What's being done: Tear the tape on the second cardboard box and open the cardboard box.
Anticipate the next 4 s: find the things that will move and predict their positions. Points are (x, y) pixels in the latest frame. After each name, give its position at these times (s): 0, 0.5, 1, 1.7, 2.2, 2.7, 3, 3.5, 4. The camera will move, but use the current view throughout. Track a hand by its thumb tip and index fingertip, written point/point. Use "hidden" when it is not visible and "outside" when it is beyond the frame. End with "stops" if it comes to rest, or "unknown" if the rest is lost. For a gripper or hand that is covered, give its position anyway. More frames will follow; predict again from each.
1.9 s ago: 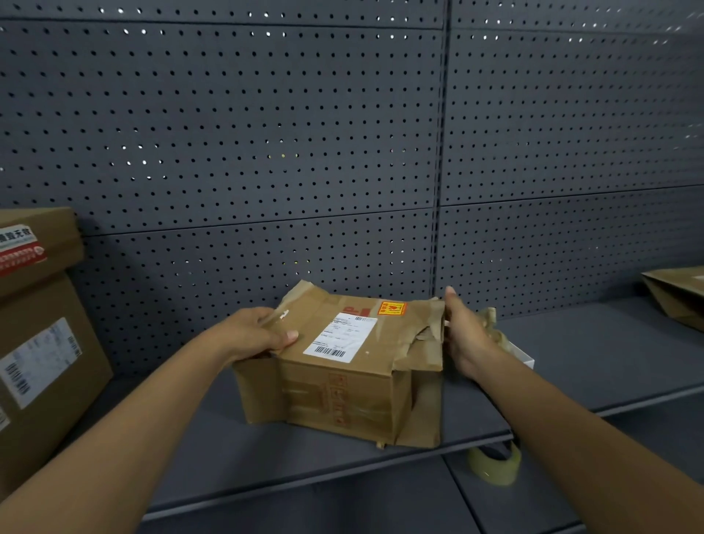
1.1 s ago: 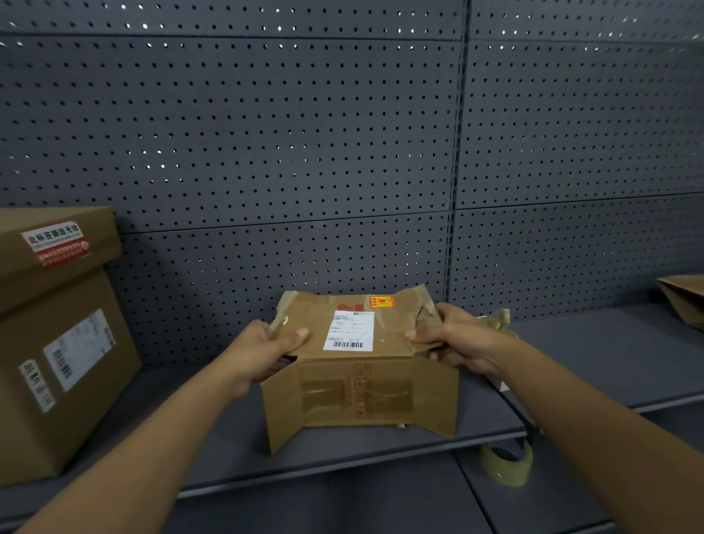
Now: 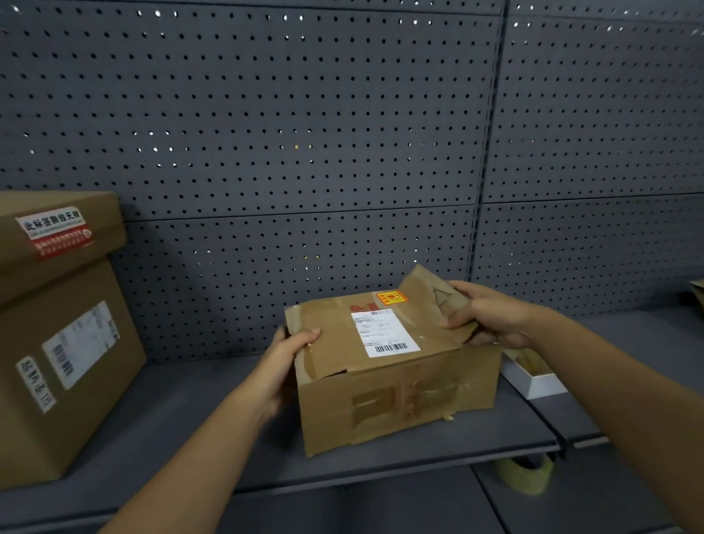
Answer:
opened cardboard box with white label and yellow sticker: (391, 358) (386, 361) (368, 370) (331, 387) (337, 392) (374, 387) (376, 391) (390, 408) (390, 409)
left hand: (325, 330)/(311, 320) (318, 330)/(314, 325) (307, 350)/(300, 344) (328, 386)/(311, 369) (271, 397)/(259, 391) (309, 401)/(314, 439) (291, 420)/(257, 419) (367, 398)/(356, 367) (378, 403)/(357, 364)
right hand: (442, 327)/(431, 294) (427, 319)/(439, 292) (413, 313)/(437, 297) (380, 341)/(375, 350) (346, 370)/(355, 353) (384, 373)/(390, 360) (384, 385)/(389, 369) (400, 400)/(403, 395) (396, 391)/(404, 361)

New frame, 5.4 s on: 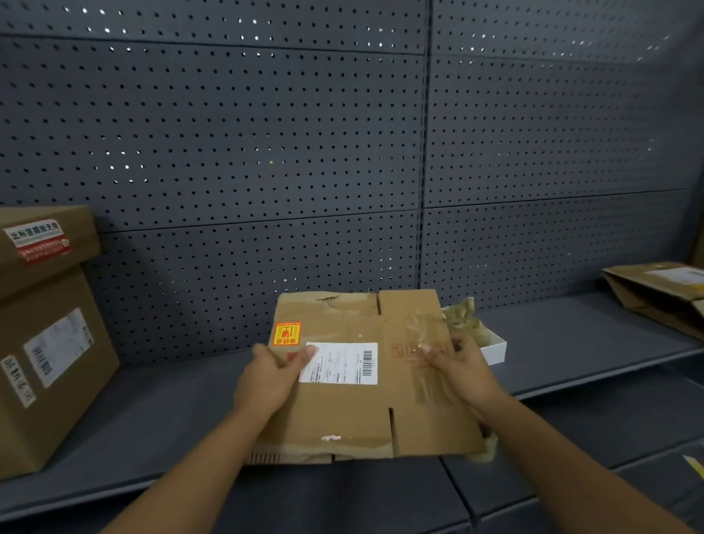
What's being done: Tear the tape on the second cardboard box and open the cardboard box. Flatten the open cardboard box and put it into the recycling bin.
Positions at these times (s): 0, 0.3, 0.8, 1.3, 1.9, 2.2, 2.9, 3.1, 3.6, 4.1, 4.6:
opened cardboard box with white label and yellow sticker: (363, 372) (409, 362) outside outside outside outside outside outside outside outside outside
left hand: (313, 346)/(277, 360) (351, 326)/(316, 335) (573, 347)/(523, 344) outside outside outside outside outside outside outside outside
right hand: (423, 346)/(439, 339) (475, 337)/(494, 333) outside outside outside outside outside outside outside outside outside

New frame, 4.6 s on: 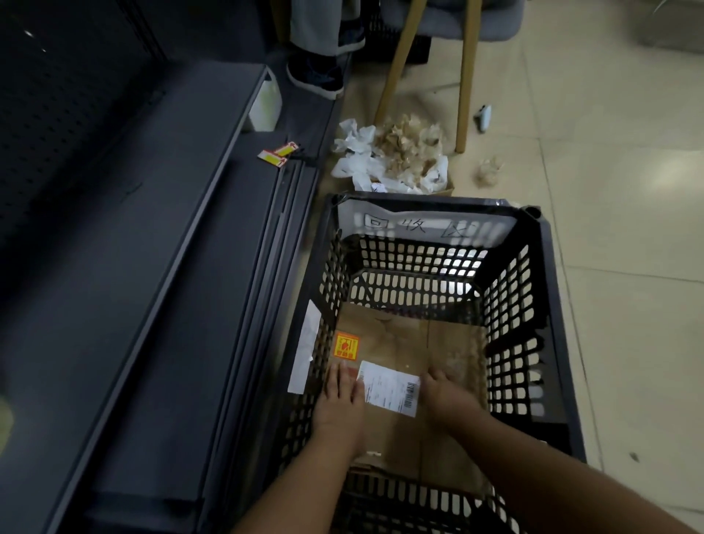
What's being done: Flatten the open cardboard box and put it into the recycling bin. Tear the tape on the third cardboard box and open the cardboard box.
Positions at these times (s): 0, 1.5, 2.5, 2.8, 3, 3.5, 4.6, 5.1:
opened cardboard box with white label and yellow sticker: (405, 392) outside hidden hidden hidden hidden hidden hidden
left hand: (354, 424)/(357, 372) outside unknown
right hand: (424, 407)/(423, 371) (227, 426)/(229, 341) unknown

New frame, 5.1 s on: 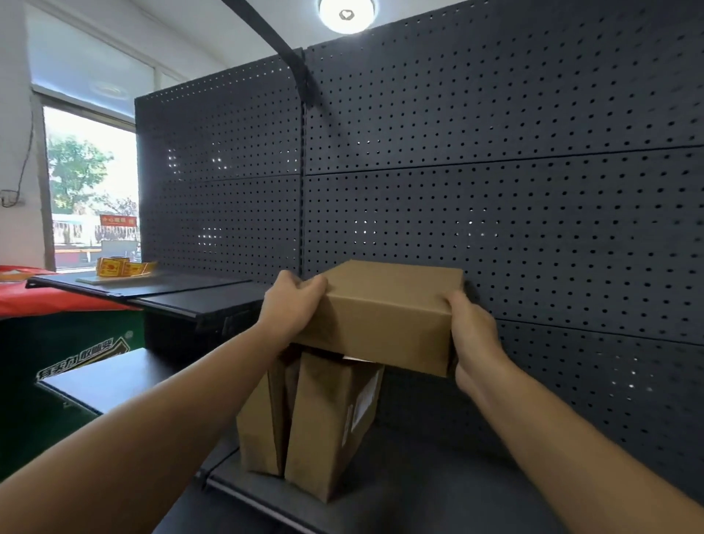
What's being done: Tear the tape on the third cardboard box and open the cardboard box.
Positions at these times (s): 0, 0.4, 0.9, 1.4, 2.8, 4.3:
flat sealed cardboard box with red and white sticker: (380, 310) (513, 347) (593, 457) (594, 507) (604, 533) outside
left hand: (322, 275)/(304, 281) (432, 319)/(420, 316) (513, 421)/(488, 409) (516, 466)/(488, 472) (589, 511)/(540, 483) (614, 523)/(567, 479)
right hand: (444, 294)/(437, 302) (610, 330)/(608, 342) outside outside outside outside

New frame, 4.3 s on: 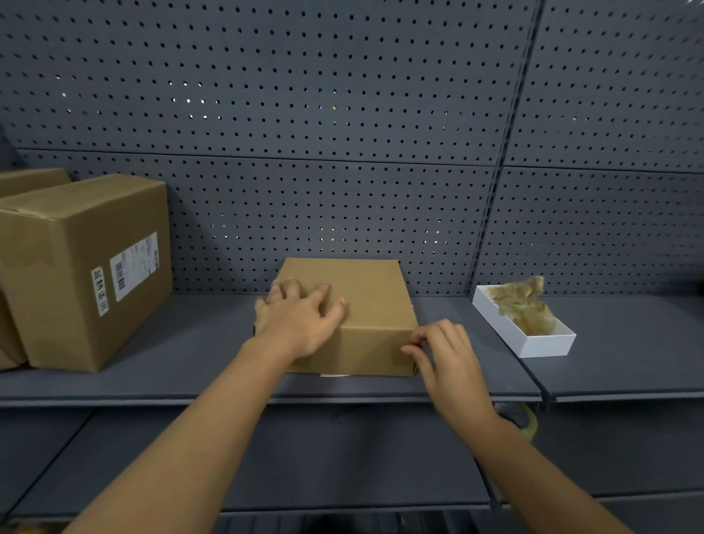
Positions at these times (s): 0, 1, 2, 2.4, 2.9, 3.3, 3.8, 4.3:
left hand: (344, 299)/(326, 283) (349, 297)/(337, 282) (406, 324)/(385, 293) stops

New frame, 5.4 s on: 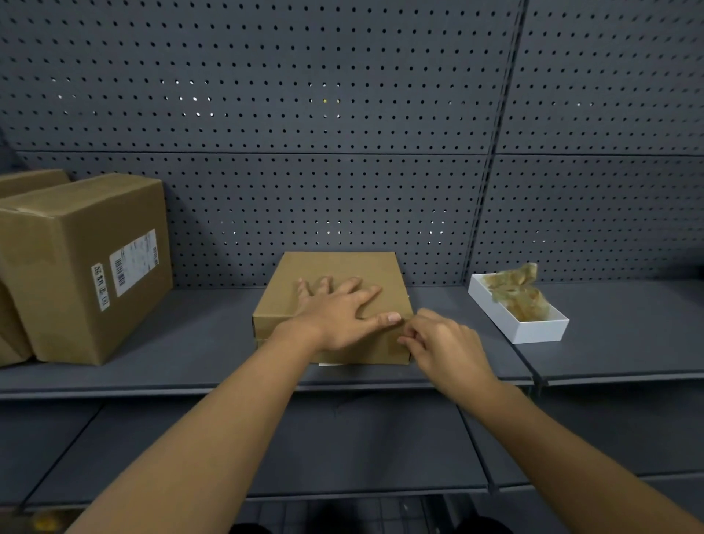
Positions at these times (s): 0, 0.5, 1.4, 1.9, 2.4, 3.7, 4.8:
left hand: (398, 314)/(379, 284) (396, 314)/(381, 285) (397, 316)/(380, 284) (400, 316)/(380, 284) (399, 315)/(379, 284) (397, 316)/(380, 284) (406, 334)/(368, 302)
right hand: (402, 337)/(413, 341) (403, 344)/(415, 333) (410, 348)/(413, 348) (407, 340)/(413, 342) (403, 364)/(406, 336) (405, 357)/(399, 348) (396, 365)/(411, 363)

